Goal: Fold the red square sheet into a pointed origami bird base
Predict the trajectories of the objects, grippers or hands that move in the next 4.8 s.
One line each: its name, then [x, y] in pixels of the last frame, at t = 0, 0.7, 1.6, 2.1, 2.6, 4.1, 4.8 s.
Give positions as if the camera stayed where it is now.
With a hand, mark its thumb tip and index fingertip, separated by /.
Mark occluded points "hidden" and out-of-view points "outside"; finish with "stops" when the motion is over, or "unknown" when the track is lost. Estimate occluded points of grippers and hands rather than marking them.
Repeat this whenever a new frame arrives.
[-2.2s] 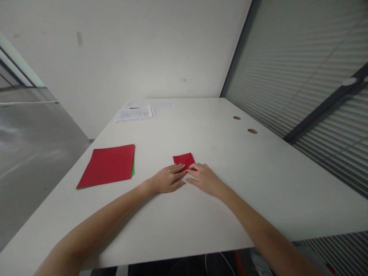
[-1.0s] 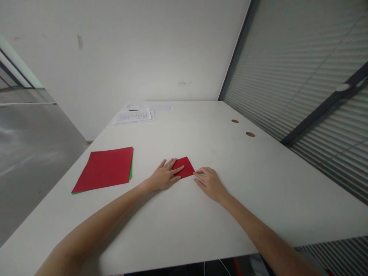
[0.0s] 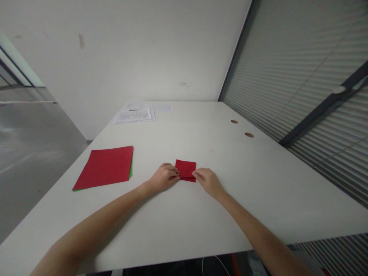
folded red origami paper: [186, 170] [183, 167] [186, 152] [186, 156] [186, 159] [182, 169] [184, 179]
left hand: [180, 177]/[181, 179] [180, 178]/[181, 176] [176, 160]/[174, 162] [184, 168]/[182, 168] [181, 165]/[181, 167] [180, 180]/[181, 180] [178, 180]/[177, 179]
right hand: [194, 171]/[191, 173] [190, 172]/[186, 172] [189, 163]/[191, 159] [188, 165]/[192, 169] [191, 165]/[196, 173] [188, 179]/[184, 177] [190, 178]/[184, 177]

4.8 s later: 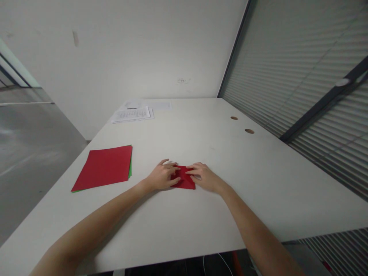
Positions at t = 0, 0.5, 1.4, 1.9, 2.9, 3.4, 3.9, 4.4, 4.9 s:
folded red origami paper: [185, 177] [180, 172] [181, 170] [181, 170] [181, 170] [181, 170] [188, 169] [186, 170] [179, 160]
left hand: [178, 178]/[177, 178] [182, 186]/[181, 174] [183, 186]/[181, 178] [183, 182]/[181, 178] [183, 183]/[181, 177] [182, 178]/[181, 178] [180, 186]/[185, 179] [180, 175]/[178, 179] [174, 171]/[173, 170]
right hand: [191, 176]/[185, 175] [195, 176]/[184, 177] [185, 180]/[182, 178] [186, 181]/[182, 178] [185, 179]/[182, 178] [184, 179]/[182, 177] [195, 170]/[194, 172] [190, 168]/[190, 172] [184, 158]/[184, 162]

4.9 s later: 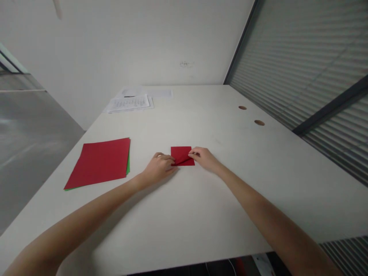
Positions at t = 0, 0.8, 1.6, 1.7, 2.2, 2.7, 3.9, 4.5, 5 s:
left hand: [177, 168]/[175, 167] [181, 169]/[181, 165] [185, 171]/[187, 160] [185, 172]/[187, 159] [187, 174]/[188, 158] [187, 175]/[189, 161] [184, 173]/[190, 163] [184, 173]/[188, 168] [185, 175]/[190, 163]
right hand: [188, 154]/[188, 158] [188, 148]/[188, 149] stops

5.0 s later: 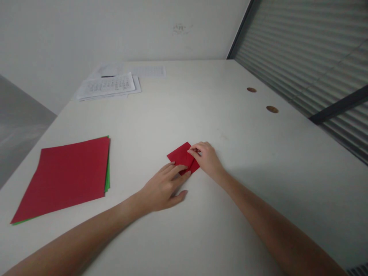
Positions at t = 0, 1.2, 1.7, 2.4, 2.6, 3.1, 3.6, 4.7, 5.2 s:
left hand: [186, 192]/[193, 174] [185, 192]/[191, 182] [186, 191]/[194, 176] [181, 186]/[193, 180] [182, 186]/[192, 182] [183, 188]/[191, 181] [182, 188]/[189, 182] [186, 199]/[193, 179] [183, 192]/[193, 172]

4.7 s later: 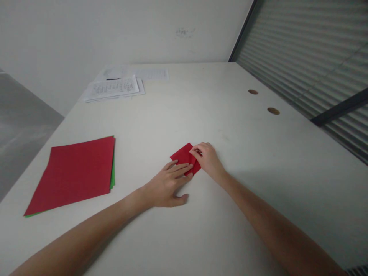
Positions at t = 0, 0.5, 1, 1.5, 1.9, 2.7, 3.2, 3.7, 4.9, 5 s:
folded red origami paper: [187, 159] [187, 160] [187, 160] [188, 159] [188, 160] [188, 160] [188, 161] [188, 161] [198, 168] [198, 168]
left hand: [187, 197]/[195, 178] [185, 190]/[194, 171] [191, 195]/[192, 180] [194, 180]/[196, 174] [193, 181]/[199, 168] [193, 182]/[199, 168] [193, 184]/[198, 167] [192, 180]/[197, 173] [199, 191]/[198, 177] [199, 191]/[198, 177]
right hand: [191, 149]/[192, 154] [191, 149]/[192, 155] [191, 150]/[192, 154] [191, 150]/[192, 154] [191, 150]/[192, 154] [198, 159]/[195, 159] [202, 160]/[197, 152] [203, 161]/[197, 157] [206, 157]/[205, 155] [206, 158]/[204, 158]

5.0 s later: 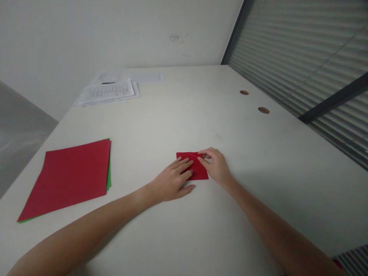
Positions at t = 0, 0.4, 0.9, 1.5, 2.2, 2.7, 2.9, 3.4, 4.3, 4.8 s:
folded red origami paper: [193, 166] [192, 166] [186, 171] [187, 170] [183, 172] stops
left hand: [194, 187]/[193, 175] [191, 180]/[193, 171] [177, 162]/[186, 157] [177, 163]/[185, 159] [177, 161]/[180, 157] [176, 160]/[178, 158] [177, 160]/[178, 159] [177, 160]/[179, 159] [182, 165]/[183, 159] [181, 165]/[181, 161]
right hand: [200, 156]/[198, 156] [201, 163]/[193, 166] [194, 168]/[185, 168] [199, 166]/[193, 166] [192, 176]/[184, 173] [191, 176]/[184, 173] [192, 177]/[183, 174] stops

